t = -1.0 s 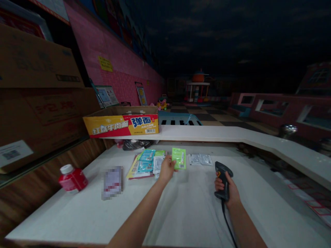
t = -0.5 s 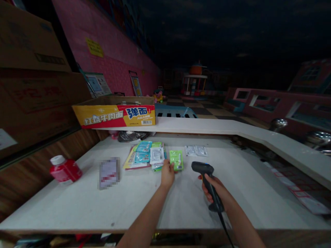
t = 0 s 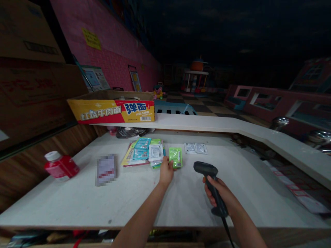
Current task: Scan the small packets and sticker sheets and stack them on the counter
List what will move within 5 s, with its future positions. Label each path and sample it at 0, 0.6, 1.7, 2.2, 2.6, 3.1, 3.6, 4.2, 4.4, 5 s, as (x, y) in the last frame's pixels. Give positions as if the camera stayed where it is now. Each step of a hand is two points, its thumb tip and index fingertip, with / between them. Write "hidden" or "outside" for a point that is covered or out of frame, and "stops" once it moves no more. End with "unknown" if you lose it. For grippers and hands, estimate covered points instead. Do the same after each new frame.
black barcode scanner: (212, 186) (219, 167) (220, 165) (221, 169) (220, 169) (220, 169) (215, 171) (208, 190) (211, 185) (220, 171)
green packet: (176, 157) (183, 159) (201, 146) stops
white packet: (156, 152) (156, 152) (156, 152) (156, 152) (156, 152) (160, 153) (177, 165) (176, 163) (175, 163) (186, 147)
left hand: (174, 160)/(171, 161) (180, 158)/(177, 161) (201, 157)/(203, 152) (168, 154)/(167, 148) (158, 154)/(150, 152) (158, 156)/(153, 151) (173, 164)/(173, 159) (172, 164)/(172, 158) (171, 164)/(171, 158) (185, 149)/(182, 145)
right hand: (207, 175)/(204, 181) (221, 160)/(217, 162) (223, 158)/(218, 161) (223, 163)/(218, 163) (222, 163)/(219, 164) (222, 164)/(218, 164) (212, 163)/(208, 167) (202, 188)/(202, 190) (206, 177)/(203, 181) (222, 164)/(217, 167)

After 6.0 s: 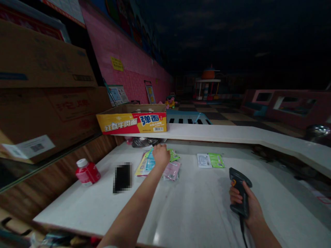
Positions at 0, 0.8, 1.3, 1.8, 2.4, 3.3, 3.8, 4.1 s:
black barcode scanner: (241, 191) (241, 192) (242, 193) (228, 198) (220, 217) (242, 184) stops
blue packet: (152, 153) (154, 154) (138, 159) (181, 171) (183, 174) (206, 159) (216, 156) (216, 157)
left hand: (169, 151)/(167, 149) (148, 154)/(145, 155) (131, 160)/(132, 163) (175, 170)/(174, 173) (176, 177)/(177, 179) (207, 160)/(202, 160) (213, 160)/(211, 160) (216, 168)/(217, 163)
right hand: (240, 182)/(236, 184) (240, 185)/(236, 185) (241, 185)/(239, 188) (224, 185)/(218, 188) (214, 200)/(209, 210) (244, 176)/(238, 177) stops

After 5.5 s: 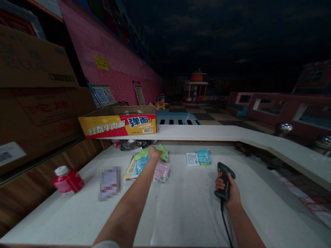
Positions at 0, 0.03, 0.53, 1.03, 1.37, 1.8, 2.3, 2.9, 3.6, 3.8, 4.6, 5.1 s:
black barcode scanner: (224, 180) (224, 181) (216, 186) (217, 203) (223, 182) (225, 180) (225, 179) (225, 179) (226, 182) (226, 182) (207, 204) (209, 209)
green packet: (163, 152) (165, 152) (176, 170) (176, 170) (175, 170) (186, 162) (192, 157) stops
pink packet: (162, 171) (162, 171) (162, 171) (162, 171) (162, 171) (162, 171) (162, 171) (162, 171) (165, 168) (167, 171) (168, 178) (168, 177)
left hand: (163, 151)/(160, 148) (164, 151)/(161, 149) (174, 174)/(173, 174) (172, 175)/(172, 175) (173, 173)/(173, 173) (184, 162)/(182, 162) (191, 161)/(190, 158) (193, 164)/(190, 158) (167, 171)/(159, 166) (166, 171)/(161, 165) (163, 174)/(161, 176) (163, 174)/(161, 176)
right hand: (226, 174)/(221, 174) (226, 174)/(221, 174) (213, 175)/(209, 180) (211, 193)/(209, 198) (223, 174)/(218, 178) (226, 173)/(222, 175) (225, 172)/(222, 174) (226, 172)/(222, 174) (226, 175)/(224, 177) (226, 175)/(224, 177) (201, 192)/(198, 197) (203, 195)/(201, 202)

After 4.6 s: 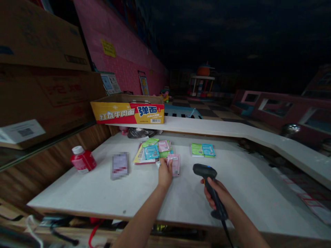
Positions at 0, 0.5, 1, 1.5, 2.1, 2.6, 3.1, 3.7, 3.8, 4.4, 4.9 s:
black barcode scanner: (211, 188) (213, 193) (217, 169) (224, 166) (223, 166) (223, 167) (224, 169) (220, 169) (216, 169) (200, 175) (206, 171)
pink packet: (173, 165) (173, 164) (175, 165) (197, 148) (205, 147) stops
white packet: (158, 165) (158, 165) (158, 165) (158, 165) (158, 165) (158, 165) (168, 167) (167, 167) stops
left hand: (170, 160)/(168, 162) (170, 160)/(167, 162) (173, 159)/(170, 160) (196, 147)/(195, 144) (205, 151)/(205, 148) (203, 154)/(203, 149) (169, 170)/(168, 167) (165, 172)/(159, 163) (164, 170)/(160, 165) (161, 170)/(161, 165) (162, 168)/(161, 167)
right hand: (207, 177)/(203, 182) (209, 180)/(205, 187) (214, 163)/(211, 164) (226, 161)/(221, 161) (225, 160)/(220, 161) (225, 161)/(220, 162) (225, 164)/(221, 164) (219, 162)/(216, 165) (214, 161)/(210, 164) (196, 184)/(198, 180) (204, 169)/(201, 170)

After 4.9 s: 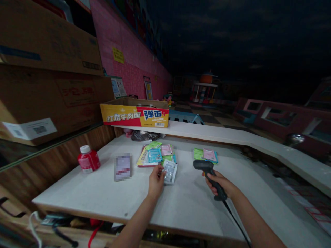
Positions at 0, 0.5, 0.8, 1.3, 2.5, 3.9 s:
black barcode scanner: (210, 176) (226, 172) (225, 171) (225, 171) (225, 174) (225, 175)
white packet: (170, 172) (189, 157) (197, 149) (199, 152) stops
blue packet: (154, 155) (154, 155) (154, 155) (154, 155) (165, 151) (180, 164)
left hand: (166, 171)/(165, 169) (188, 163)/(185, 156) (196, 154)/(194, 147) (196, 154)/(196, 148) (164, 153)/(161, 150) (179, 165)/(175, 161)
right hand: (207, 174)/(205, 175) (227, 166)/(222, 169) (227, 165)/(222, 167) (227, 165)/(222, 166) (225, 169)/(222, 170) (225, 168)/(220, 170)

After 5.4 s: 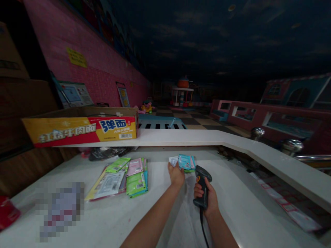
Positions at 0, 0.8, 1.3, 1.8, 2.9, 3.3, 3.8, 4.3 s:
black barcode scanner: (203, 186) (203, 189) (203, 188) (201, 189) (199, 196) (202, 190) stops
green packet: (118, 165) (115, 168) (121, 164) (152, 179) (152, 184) (157, 187) (176, 157) (176, 161)
right hand: (203, 178)/(199, 180) (203, 181)/(199, 183) (202, 181)/(199, 182) (200, 181)/(196, 184) (197, 188)/(192, 193) (203, 181)/(196, 185) stops

